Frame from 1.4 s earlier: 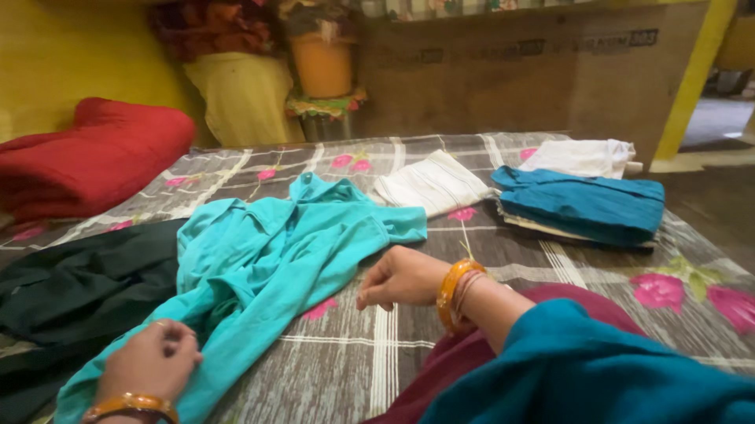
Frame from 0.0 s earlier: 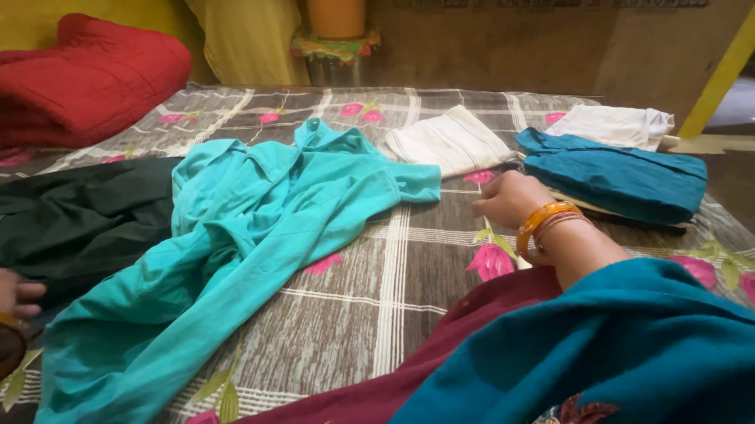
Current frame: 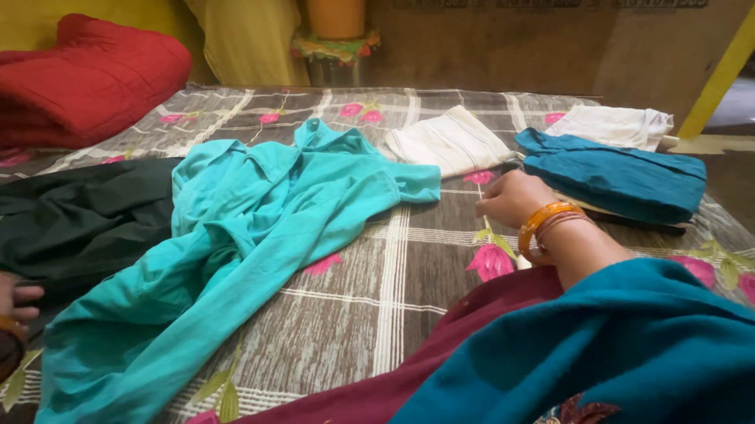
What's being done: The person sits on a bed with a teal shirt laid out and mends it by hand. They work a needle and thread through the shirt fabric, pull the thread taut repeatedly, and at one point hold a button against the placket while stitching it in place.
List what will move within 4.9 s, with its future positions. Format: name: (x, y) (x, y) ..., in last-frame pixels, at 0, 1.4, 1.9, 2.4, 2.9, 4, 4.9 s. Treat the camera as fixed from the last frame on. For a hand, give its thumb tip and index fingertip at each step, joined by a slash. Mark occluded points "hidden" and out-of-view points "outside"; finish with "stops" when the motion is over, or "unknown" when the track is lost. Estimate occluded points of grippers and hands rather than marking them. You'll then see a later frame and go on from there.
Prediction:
left hand: (47, 276)/(45, 283) (386, 191)/(389, 183) (472, 235)/(473, 250) (451, 269)/(454, 289) (386, 289)/(381, 301) (351, 230)/(352, 208) (299, 319)/(306, 311)
right hand: (480, 210)/(485, 201) (478, 184)/(492, 202) (471, 204)/(473, 213) (460, 216)/(465, 231) (463, 223)/(473, 228) (356, 239)/(351, 232) (430, 212)/(420, 224)

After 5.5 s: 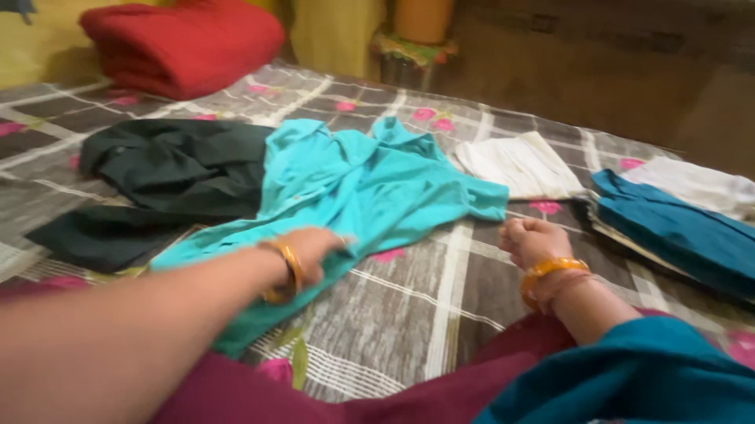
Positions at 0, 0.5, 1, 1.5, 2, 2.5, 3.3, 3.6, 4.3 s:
turquoise button-up shirt: (330, 200) (347, 204) (339, 223) (342, 228) (343, 217) (357, 199) (351, 212) (349, 206) (360, 215)
left hand: (318, 274)/(352, 242) (318, 291)/(333, 229) (212, 312)/(255, 287) (218, 267)/(204, 237) (395, 304)/(388, 257) (397, 225)/(396, 219) (348, 298)/(372, 260) (239, 246)/(250, 238) (265, 214)/(269, 202)
right hand: (509, 220)/(504, 227) (494, 217)/(490, 225) (491, 217)/(487, 223) (501, 220)/(497, 227) (490, 222)/(489, 229) (487, 222)/(485, 229) (460, 215)/(463, 215) (466, 192)/(468, 192) (567, 164)/(553, 160)

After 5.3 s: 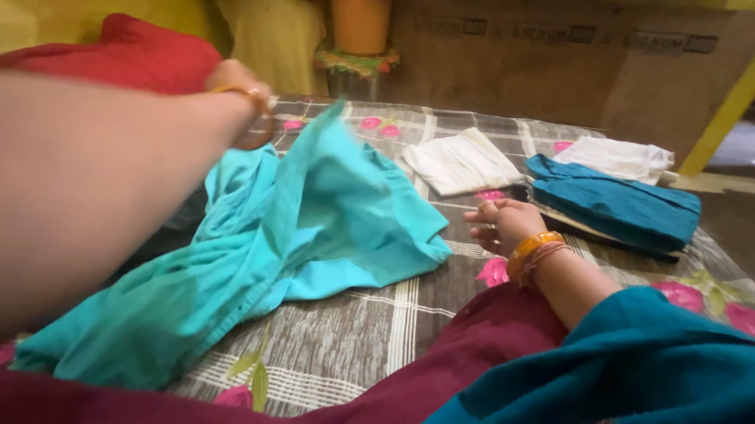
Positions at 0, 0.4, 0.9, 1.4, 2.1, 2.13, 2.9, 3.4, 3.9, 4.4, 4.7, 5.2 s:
turquoise button-up shirt: (289, 236) (320, 222) (335, 229) (312, 235) (308, 231) (308, 230) (290, 226) (284, 242) (275, 249) (275, 245) (266, 246) (265, 248)
sewing needle with thread: hidden hidden (395, 224) (389, 228) (404, 223) (404, 219) hidden hidden (390, 243) (372, 252) (363, 260) (364, 253)
left hand: (275, 100)/(273, 97) (316, 216)/(295, 210) (317, 203)/(309, 184) (287, 219)/(283, 194) (321, 186)/(323, 190) (325, 186)/(328, 189) (338, 289)/(341, 271) (351, 292)/(342, 282) (351, 269)/(352, 269) (362, 284)/(360, 271) (347, 273)/(344, 271) (346, 249)/(345, 244)
right hand: (486, 203)/(478, 206) (422, 210)/(417, 216) (401, 229)/(399, 237) (395, 233)/(393, 241) (407, 222)/(404, 224) (407, 218)/(404, 221) (428, 225)/(424, 227) (397, 247)/(394, 249) (399, 246)/(395, 247) (378, 253)/(375, 255) (371, 257)/(371, 256) (377, 256)/(373, 250)

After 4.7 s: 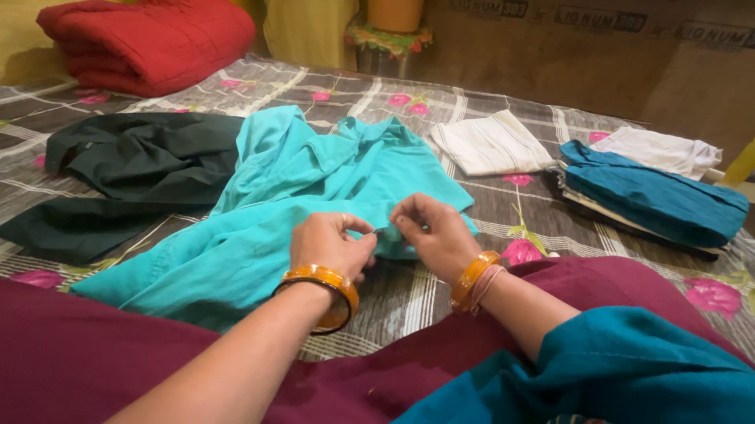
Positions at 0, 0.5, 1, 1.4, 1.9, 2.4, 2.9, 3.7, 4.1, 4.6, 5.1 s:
sewing needle with thread: (388, 224) (391, 215) (393, 208) (394, 205) (394, 208) (389, 212) (384, 219) hidden hidden hidden (382, 229)
left hand: (372, 235)/(369, 233) (372, 212)/(371, 208) (373, 202)/(372, 196) (372, 199)/(371, 192) (377, 198)/(374, 191) (382, 210)/(371, 203) (373, 211)/(366, 210) (381, 230)/(372, 222) (384, 247)/(363, 244) (376, 234)/(366, 237) (371, 231)/(371, 228)
right hand: (396, 221)/(395, 220) (404, 219)/(399, 213) (408, 210)/(402, 205) (408, 206)/(403, 203) (408, 206)/(403, 204) (402, 214)/(396, 210) (397, 218)/(390, 214) (392, 228)/(388, 223) (384, 236)/(381, 237) (387, 229)/(382, 233) (394, 230)/(388, 229)

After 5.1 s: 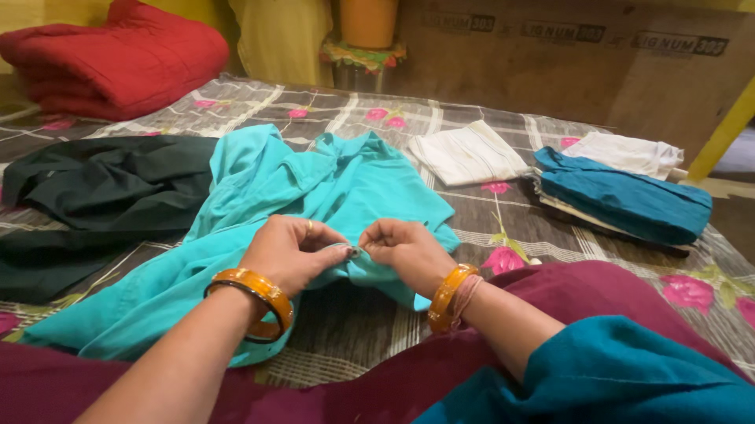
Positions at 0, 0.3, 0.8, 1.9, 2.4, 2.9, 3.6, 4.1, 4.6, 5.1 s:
turquoise button-up shirt: (267, 212) (269, 213) (269, 214) (266, 218) (267, 218) (263, 219) (321, 246) (349, 230) (355, 230) (355, 229)
sewing needle with thread: (359, 249) (365, 246) (361, 246) (360, 249) (361, 250) (360, 245) (367, 210) (372, 181) stops
left hand: (346, 252)/(347, 248) (351, 249)/(352, 249) (348, 249)/(353, 249) (346, 250)/(350, 250) (347, 252)/(351, 255) (346, 248)/(346, 243) (353, 202)/(356, 197) (354, 185)/(356, 179) stops
right hand: (371, 250)/(365, 248) (373, 254)/(363, 248) (375, 258)/(365, 250) (370, 255)/(364, 249) (370, 254)/(365, 248) (371, 244)/(367, 239) (380, 195)/(376, 190) (383, 185)/(373, 178) stops

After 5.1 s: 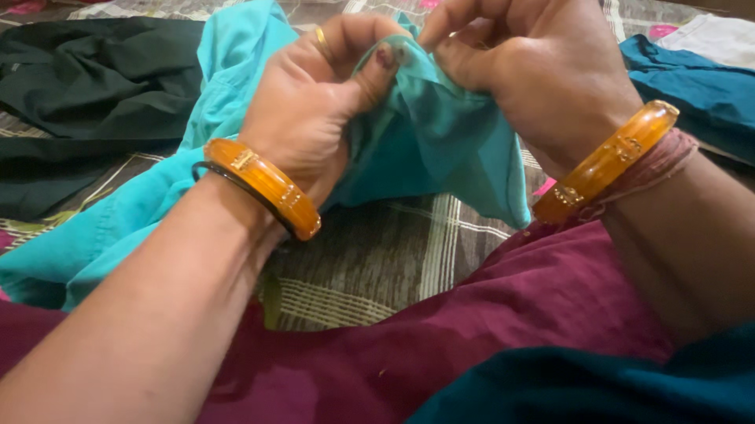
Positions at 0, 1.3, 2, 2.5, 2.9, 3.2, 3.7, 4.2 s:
turquoise button-up shirt: (389, 141) (377, 140) (367, 137) (357, 146) (347, 132) (342, 132) (334, 141) (277, 95)
left hand: (396, 55)/(399, 44) (387, 27)/(386, 31) (384, 33)/(388, 29) (390, 54)/(392, 54) (366, 57)/(373, 58) (359, 55)/(371, 60) (382, 87)/(385, 93) (382, 112)/(376, 113)
right hand: (440, 59)/(426, 47) (435, 54)/(417, 32) (443, 45)/(422, 32) (429, 66)/(415, 56) (412, 87)/(397, 65) (415, 96)/(392, 74) (411, 116)/(401, 93) (404, 133)/(396, 121)

